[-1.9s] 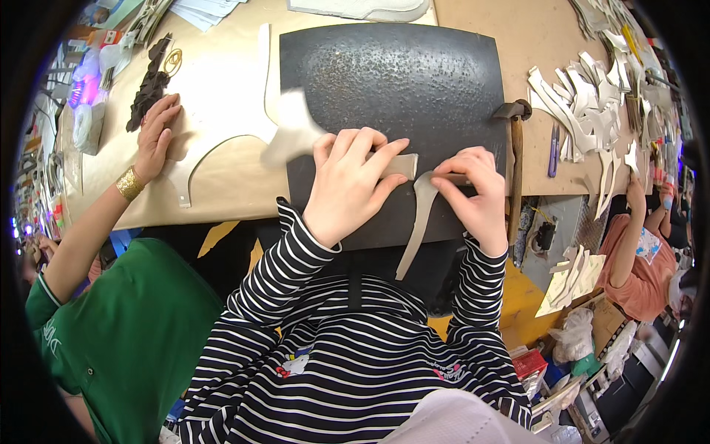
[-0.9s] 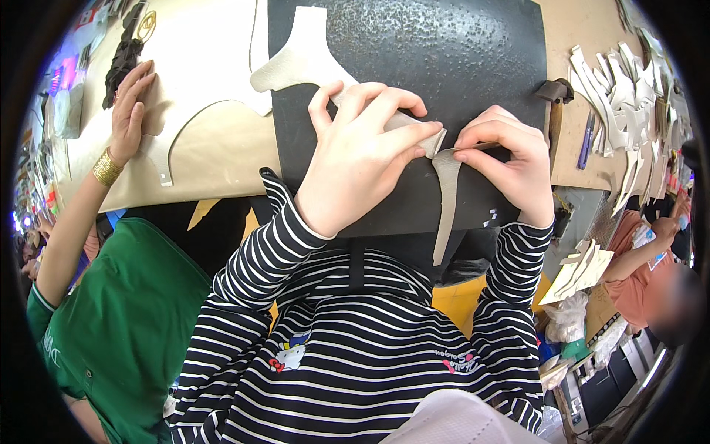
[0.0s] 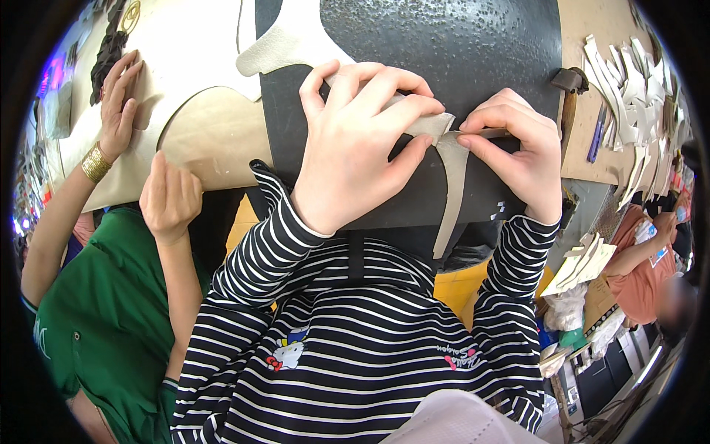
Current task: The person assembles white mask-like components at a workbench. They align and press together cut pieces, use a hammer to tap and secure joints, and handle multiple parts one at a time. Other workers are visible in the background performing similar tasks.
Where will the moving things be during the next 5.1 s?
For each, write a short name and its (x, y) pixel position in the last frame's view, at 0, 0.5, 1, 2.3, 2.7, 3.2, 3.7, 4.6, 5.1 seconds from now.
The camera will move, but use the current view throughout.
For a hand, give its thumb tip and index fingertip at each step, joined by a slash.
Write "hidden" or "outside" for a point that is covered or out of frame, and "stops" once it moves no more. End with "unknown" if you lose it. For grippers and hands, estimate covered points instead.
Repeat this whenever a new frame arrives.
small curved leather piece: (453, 155) (452, 155) (453, 155) (453, 149) (453, 148) (453, 147) (451, 146) (454, 174) (450, 157)
right hand: (466, 139)/(469, 125) (465, 136)/(467, 123) (464, 137)/(466, 124) (463, 128)/(471, 116) (467, 122)/(468, 111) (464, 123)/(470, 115) (455, 115)/(470, 104) (469, 163)/(476, 148) (465, 137)/(470, 124)

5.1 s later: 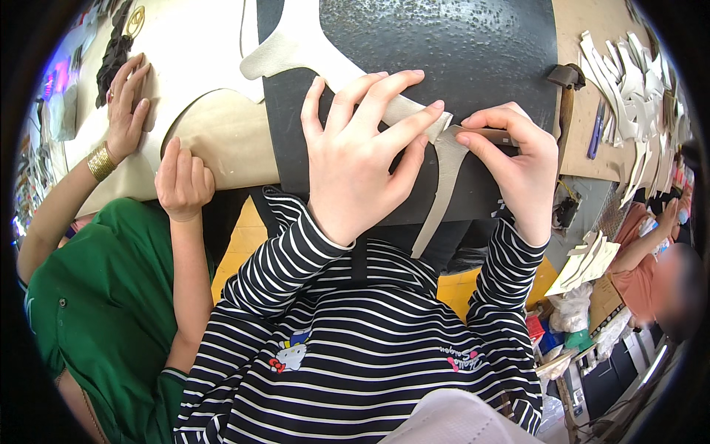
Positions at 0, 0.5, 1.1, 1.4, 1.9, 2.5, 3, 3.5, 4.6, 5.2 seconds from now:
large Y-shaped leather piece: (313, 53) (323, 59) (323, 59) (323, 59) (292, 46) hidden hidden hidden outside outside
small curved leather piece: (449, 155) (452, 165) (466, 192) (487, 163) (509, 100) (444, 84) (518, 117) (580, 243) (453, 53) (450, 55)
left hand: (415, 136)/(438, 110) (413, 134)/(439, 108) (438, 194)/(435, 187) (416, 153)/(421, 111) (404, 113)/(415, 102) (405, 183)/(375, 173) (497, 108)/(504, 113) (614, 218)/(613, 212) (458, 25)/(451, 18) (456, 27)/(448, 18)
right hand: (463, 136)/(468, 123) (467, 148)/(473, 136) (467, 216)/(480, 169) (489, 165)/(497, 151) (502, 111)/(573, 80) (438, 119)/(476, 87) (514, 136)/(510, 125) (568, 239)/(582, 225) (420, 157)/(426, 143) (417, 160)/(425, 147)

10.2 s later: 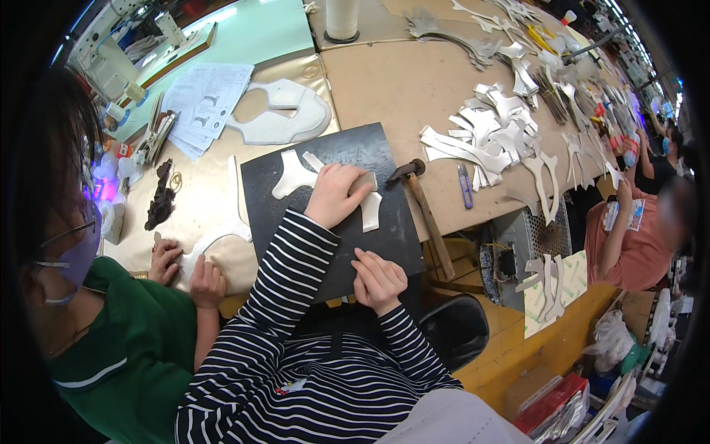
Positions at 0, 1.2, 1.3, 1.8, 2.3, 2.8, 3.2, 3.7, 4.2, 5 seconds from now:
large Y-shaped leather piece: (300, 176) (295, 180) (294, 180) (287, 186) (287, 186) (287, 186) (287, 186) (287, 186) (287, 186) (279, 178)
small curved leather piece: (368, 198) (380, 198) (381, 198) (378, 192) (386, 205) (396, 237) (375, 230) (389, 243) (389, 245) (338, 181)
bunch of curved leather pieces: (545, 283) (545, 283) (545, 283) (545, 283) (545, 283) (545, 283) (545, 283) (545, 283) (545, 283) (534, 273)
left hand: (369, 188)/(365, 174) (372, 192)/(373, 175) (371, 192)/(373, 177) (352, 175)/(354, 173) (379, 204)/(381, 194) (395, 222)/(394, 220) (379, 216)/(378, 213) (385, 228)/(385, 228) (382, 232)/(389, 231) (320, 190)/(329, 163)
right hand: (364, 270)/(356, 261) (366, 272)/(359, 264) (366, 272)/(359, 264) (365, 268)/(359, 260) (377, 264)/(375, 254) (406, 234)/(407, 229) (385, 240)/(392, 232) (394, 244)/(401, 238) (391, 245)/(398, 245) (536, 296)/(555, 290)

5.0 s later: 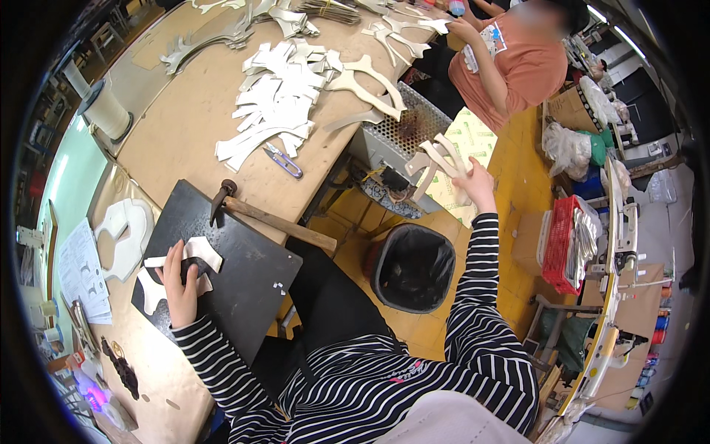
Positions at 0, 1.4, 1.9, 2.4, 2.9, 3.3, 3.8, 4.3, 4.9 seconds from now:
large Y-shaped leather piece: (154, 292) (160, 266) (294, 72) (363, 40) (389, 54) (396, 59) (397, 61) (440, 139) (464, 174)
small curved leather piece: (197, 249) (177, 260) (330, 12) (391, 13) (422, 24) (432, 26) (433, 27) (479, 95) (475, 145)
large Y-shaped leather piece: (453, 158) (454, 172) (444, 164) (456, 171) (478, 185) (490, 196) (480, 197) (506, 221) (518, 241)
bunch of curved leather pieces: (435, 163) (439, 169) (431, 165) (443, 169) (468, 182) (484, 186) (469, 187) (498, 210) (513, 230)
left hand: (193, 268)/(180, 243) (166, 274)/(158, 265) (322, 39)/(318, 38) (380, 30)/(378, 23) (418, 36)/(412, 34) (428, 42)/(421, 40) (428, 43)/(422, 42) (473, 112)/(468, 115) (480, 155)/(463, 141)
right hand: (454, 181)/(468, 160) (436, 169)/(474, 156) (430, 171)/(454, 163) (438, 180)/(460, 173) (462, 187)/(476, 181) (482, 192)/(490, 186) (462, 199)/(471, 183) (496, 223)/(503, 208) (507, 241)/(517, 226)

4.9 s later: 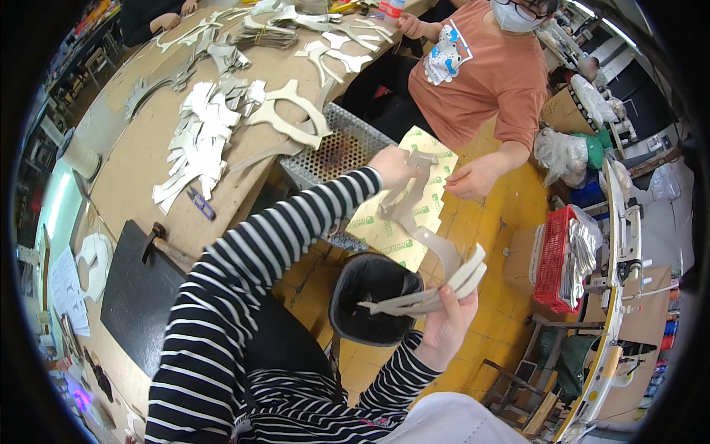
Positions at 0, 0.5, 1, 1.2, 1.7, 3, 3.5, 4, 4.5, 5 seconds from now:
large Y-shaped leather piece: (455, 286) (206, 256) (144, 336) (142, 341) (112, 385) (128, 353) (135, 361) (123, 373) stops
bunch of curved leather pieces: (446, 273) (182, 255) (112, 316) stops
purple thread snips: (201, 203) (201, 203) (201, 203) (201, 203) (238, 169) (154, 349) (143, 346) (143, 356) stops
left hand: (423, 176)/(407, 161) (198, 326)/(177, 264) (139, 351)/(124, 336) (138, 355)/(125, 338) (106, 394)/(109, 374) (117, 363)/(116, 354) (141, 362)/(137, 347) (143, 366)/(135, 355) stops
right hand: (440, 286)/(462, 263) (187, 262)/(200, 209) (162, 294)/(158, 270) (199, 217)/(198, 197) (242, 174)/(246, 166) (157, 362)/(156, 346) (145, 348)/(149, 346) (154, 358)/(148, 348) (151, 360)/(148, 354) (152, 360)/(149, 354)

